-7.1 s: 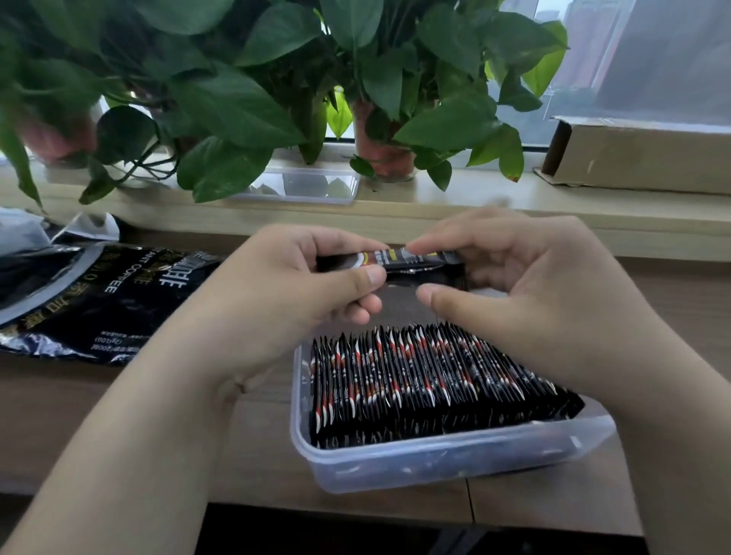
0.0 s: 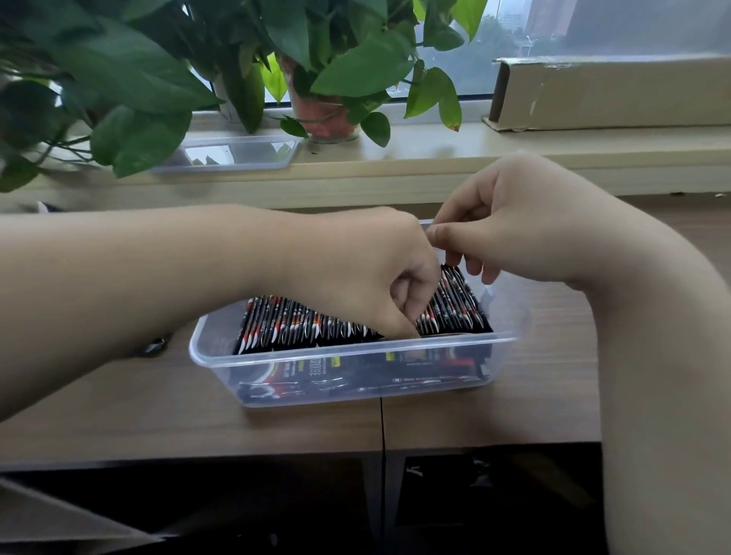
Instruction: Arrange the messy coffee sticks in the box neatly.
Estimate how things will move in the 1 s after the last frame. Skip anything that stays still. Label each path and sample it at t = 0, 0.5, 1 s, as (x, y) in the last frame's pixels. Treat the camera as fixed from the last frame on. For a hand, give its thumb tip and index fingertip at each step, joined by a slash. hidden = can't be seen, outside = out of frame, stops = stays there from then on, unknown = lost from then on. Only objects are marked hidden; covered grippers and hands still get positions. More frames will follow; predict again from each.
black coffee stick packets: (417, 364) (366, 367) (361, 368)
right hand: (432, 225)/(437, 251) (375, 273)/(394, 333) (391, 265)/(391, 269)

